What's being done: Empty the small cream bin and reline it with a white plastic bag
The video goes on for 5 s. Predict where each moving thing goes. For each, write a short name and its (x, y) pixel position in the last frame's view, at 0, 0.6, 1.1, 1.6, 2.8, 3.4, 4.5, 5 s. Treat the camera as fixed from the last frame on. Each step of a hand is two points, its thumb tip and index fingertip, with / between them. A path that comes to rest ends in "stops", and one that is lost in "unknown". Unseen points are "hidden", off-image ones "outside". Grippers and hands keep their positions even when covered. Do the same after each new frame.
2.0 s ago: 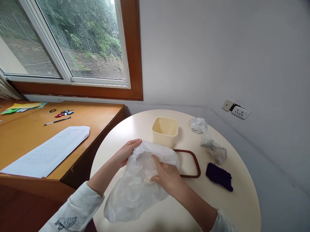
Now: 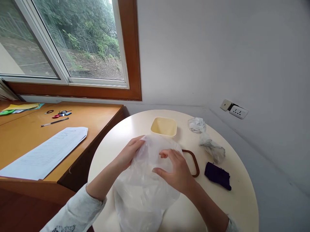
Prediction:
white plastic bag: (146, 184) (149, 187) (162, 172) (163, 179) (162, 181) (164, 180) (154, 189) (149, 180)
left hand: (148, 142)/(152, 146) (154, 158)/(156, 156) (123, 128)/(123, 132) (123, 128)/(130, 127) (130, 139)/(129, 135) (134, 138)/(131, 143) (161, 158)/(164, 149) (156, 145)/(158, 146)
right hand: (159, 166)/(162, 157) (168, 171)/(165, 165) (200, 159)/(202, 158) (200, 154)/(202, 152) (198, 152)/(195, 152) (198, 150)/(194, 149) (161, 154)/(153, 147) (148, 180)/(153, 146)

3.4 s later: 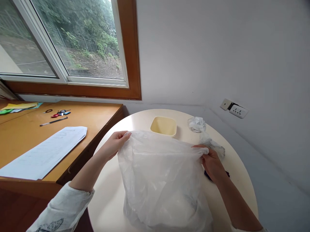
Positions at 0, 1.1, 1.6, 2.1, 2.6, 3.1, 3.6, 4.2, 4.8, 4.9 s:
white plastic bag: (164, 180) (154, 190) (149, 181) (149, 178) (151, 171) (159, 162) (184, 124) (190, 111) (170, 128) (166, 125)
left hand: (134, 137)/(130, 143) (161, 157)/(163, 149) (155, 144)/(157, 146) (149, 136)/(145, 140) (147, 130)/(144, 134) (134, 124)/(133, 121) (140, 119)/(138, 119) (157, 125)/(158, 116) (171, 135)/(166, 118) (163, 124)/(161, 121)
right hand: (198, 150)/(194, 149) (160, 154)/(153, 147) (148, 181)/(152, 146) unknown

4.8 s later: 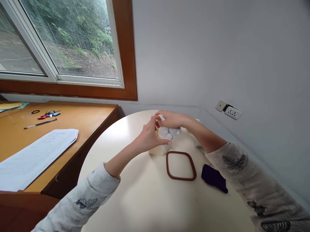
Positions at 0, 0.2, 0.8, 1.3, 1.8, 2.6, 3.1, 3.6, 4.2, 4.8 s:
white plastic bag: (167, 133) (162, 130) (159, 126) (162, 133) (159, 139) (155, 147) (155, 144) (154, 150) stops
small cream bin: (159, 139) (159, 139) (159, 139) (159, 139) (159, 139) (159, 139) (156, 142) stops
left hand: (168, 140)/(163, 122) (159, 128)/(157, 125) (145, 123)/(147, 123) (136, 136)/(135, 138) (145, 139)/(136, 119) (142, 129)/(143, 133) (146, 126)/(145, 128) (135, 145)/(135, 139) (148, 133)/(146, 134) (143, 129)/(144, 131)
right hand: (159, 125)/(155, 118) (162, 126)/(157, 109) (177, 111)/(174, 113) (192, 122)/(192, 122) (185, 137)/(188, 120) (173, 128)/(174, 132) (162, 120)/(161, 123) (168, 128)/(169, 129) (172, 143)/(175, 151) (177, 164)/(185, 169)

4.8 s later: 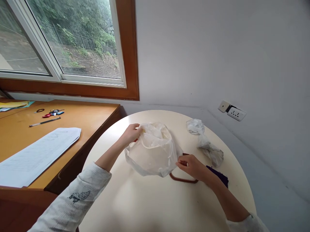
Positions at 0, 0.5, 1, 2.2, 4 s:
white plastic bag: (153, 151) (155, 152) (157, 151) (159, 155) (160, 149)
small cream bin: (155, 143) (156, 144) (157, 143) (159, 148) (162, 146)
left hand: (145, 129)/(145, 131) (142, 138)/(139, 124) (147, 150)/(143, 155) (151, 137)/(147, 136) (153, 141)/(150, 139)
right hand: (178, 165)/(186, 170) (166, 149)/(164, 140) (165, 148)/(160, 143) (166, 142)/(162, 145) (157, 151)/(153, 144)

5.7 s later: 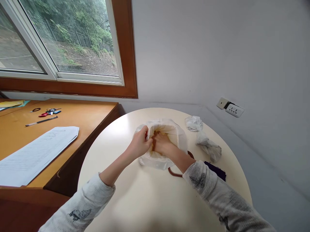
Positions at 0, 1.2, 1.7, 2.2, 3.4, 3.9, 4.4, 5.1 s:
white plastic bag: (161, 147) (162, 147) (162, 147) (157, 146) (156, 138) (160, 147) (157, 147) (157, 147)
brown square bin ring: (182, 164) (182, 164) (182, 164) (182, 164) (197, 150) (195, 129) (156, 131) (154, 128)
small cream bin: (162, 143) (162, 144) (161, 142) (155, 138) (151, 132) (156, 138) stops
left hand: (149, 140)/(147, 138) (150, 140)/(148, 139) (149, 139)/(146, 138) (144, 130)/(141, 128) (146, 134)/(143, 134) (150, 145)/(149, 141) (138, 119)/(142, 115) (141, 124)/(140, 127)

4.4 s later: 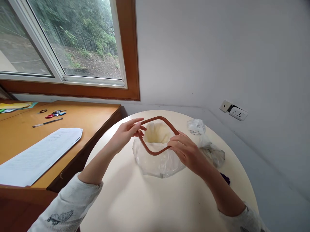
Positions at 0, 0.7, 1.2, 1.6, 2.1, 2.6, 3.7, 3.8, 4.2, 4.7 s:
brown square bin ring: (158, 135) (156, 132) (158, 134) (160, 131) (153, 123) (157, 127) (160, 134) (160, 134) (159, 135) (157, 135)
left hand: (141, 123)/(144, 119) (143, 128)/(142, 131) (145, 132)/(140, 136) (145, 132)/(142, 136) (140, 131)/(137, 136) (144, 133)/(140, 138) (146, 136)/(143, 142) (146, 137)/(143, 142) (148, 136)/(143, 144) (156, 128)/(155, 121)
right hand: (173, 148)/(167, 147) (173, 138)/(169, 131) (172, 138)/(168, 129) (180, 128)/(173, 122) (174, 128)/(169, 125) (164, 124)/(163, 131) (171, 127)/(166, 121) (172, 127)/(166, 122) (170, 126)/(165, 121) (162, 137)/(164, 127)

